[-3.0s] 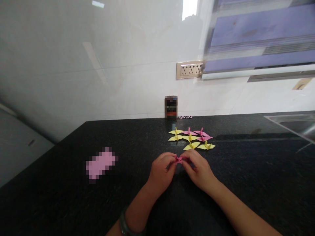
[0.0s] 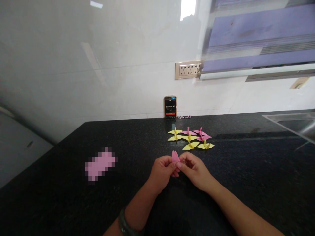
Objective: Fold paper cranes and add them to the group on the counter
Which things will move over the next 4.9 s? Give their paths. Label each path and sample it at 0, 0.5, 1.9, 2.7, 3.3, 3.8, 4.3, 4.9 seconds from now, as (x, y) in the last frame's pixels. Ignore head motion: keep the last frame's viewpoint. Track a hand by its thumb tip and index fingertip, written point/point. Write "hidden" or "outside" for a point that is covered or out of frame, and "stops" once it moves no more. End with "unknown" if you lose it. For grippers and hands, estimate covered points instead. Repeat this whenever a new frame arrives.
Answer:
left hand: (180, 161)/(180, 166) (177, 158)/(181, 169) (178, 160)/(173, 157) (180, 162)/(175, 158) (179, 163)/(177, 161) (176, 159)/(175, 156) (177, 160)/(176, 158) (179, 160)/(177, 165)
right hand: (178, 164)/(180, 165) (182, 160)/(179, 159) (180, 161)/(181, 159) (180, 161)/(182, 161) (181, 162)/(179, 161) (183, 164)/(178, 164) (178, 162)/(176, 161) (177, 162)/(178, 166)

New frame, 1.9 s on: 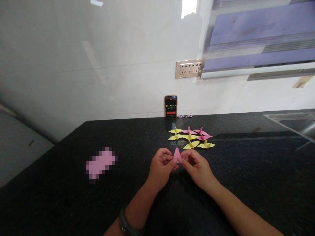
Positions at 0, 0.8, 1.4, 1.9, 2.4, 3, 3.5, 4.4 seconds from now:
left hand: (178, 159)/(173, 156) (180, 161)/(175, 157) (180, 162)/(178, 160) (176, 158)/(175, 155) (177, 159)/(176, 157) (179, 159)/(178, 164) (178, 159)/(179, 162) (179, 160)/(182, 159)
right hand: (180, 160)/(181, 158) (180, 160)/(182, 160) (181, 161)/(179, 160) (183, 163)/(178, 163) (179, 161)/(176, 160) (177, 161)/(178, 165) (178, 161)/(181, 167) (179, 161)/(180, 163)

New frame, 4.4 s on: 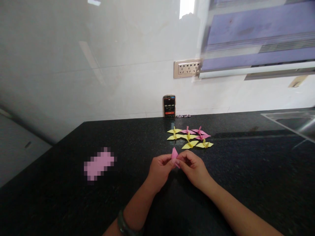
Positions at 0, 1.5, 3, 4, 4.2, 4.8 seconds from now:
left hand: (177, 160)/(181, 159) (178, 162)/(175, 159) (177, 161)/(173, 154) (175, 156)/(176, 158) stops
right hand: (178, 161)/(178, 163) (179, 161)/(178, 162) (178, 162)/(177, 165) (180, 158)/(175, 157) (179, 159)/(176, 160) (178, 161)/(178, 159)

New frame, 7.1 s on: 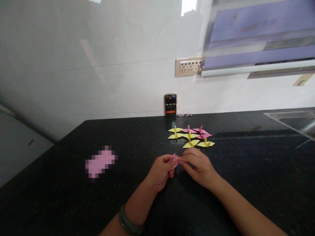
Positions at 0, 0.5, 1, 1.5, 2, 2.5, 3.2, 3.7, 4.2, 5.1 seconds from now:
left hand: (178, 158)/(180, 160) (177, 157)/(176, 165) (178, 156)/(181, 164) (180, 159)/(182, 164) (182, 163)/(176, 155) (179, 160)/(178, 169) (175, 157)/(180, 163) (174, 156)/(180, 161) (175, 156)/(179, 162) (170, 152)/(170, 161)
right hand: (183, 163)/(177, 161) (183, 164)/(178, 164) (181, 162)/(184, 168) (182, 161)/(184, 168) (181, 156)/(180, 158) (181, 163)/(184, 169) (182, 157)/(182, 163) (183, 156)/(183, 161) (182, 157)/(183, 161) (186, 153)/(188, 159)

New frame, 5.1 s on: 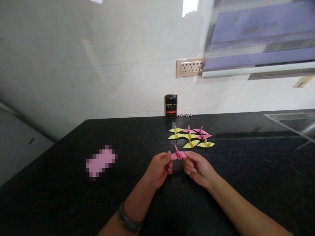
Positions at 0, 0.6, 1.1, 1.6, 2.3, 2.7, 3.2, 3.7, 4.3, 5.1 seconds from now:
pink paper crane: (178, 155) (176, 154) (173, 145) (176, 149) (181, 155) (175, 159) (174, 157) (179, 143) (176, 146) (177, 145)
left hand: (171, 152)/(171, 161) (169, 151)/(168, 160) (168, 147)/(169, 150) unknown
right hand: (186, 153)/(188, 159) (185, 151)/(187, 158) (176, 175)/(182, 182) (175, 178)/(180, 187) (188, 154)/(186, 156) (182, 160)/(181, 160) (177, 161)/(175, 159) (182, 140)/(182, 144) (177, 143)/(175, 139) (183, 141)/(181, 138)

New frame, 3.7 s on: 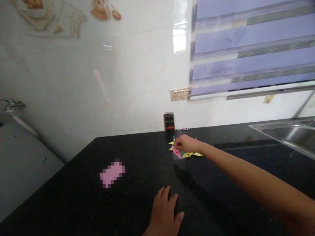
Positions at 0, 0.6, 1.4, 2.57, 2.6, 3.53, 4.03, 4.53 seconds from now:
pink square paper sheet: (112, 174) (112, 174) (112, 174) (112, 174) (112, 174) (138, 189) (188, 219) (183, 212)
left hand: (181, 211)/(178, 193) (180, 218)/(177, 199) (180, 217)/(177, 198) (181, 218)/(177, 198) (181, 218)/(177, 198) (144, 212)/(138, 189) outside/(191, 223) (175, 216)/(176, 222)
right hand: (178, 148)/(178, 151) (175, 152)/(174, 150) (179, 150)/(179, 148) (176, 152)/(176, 148) (176, 151)/(176, 148) (199, 210)/(194, 207) outside/(194, 228) (197, 214)/(195, 216)

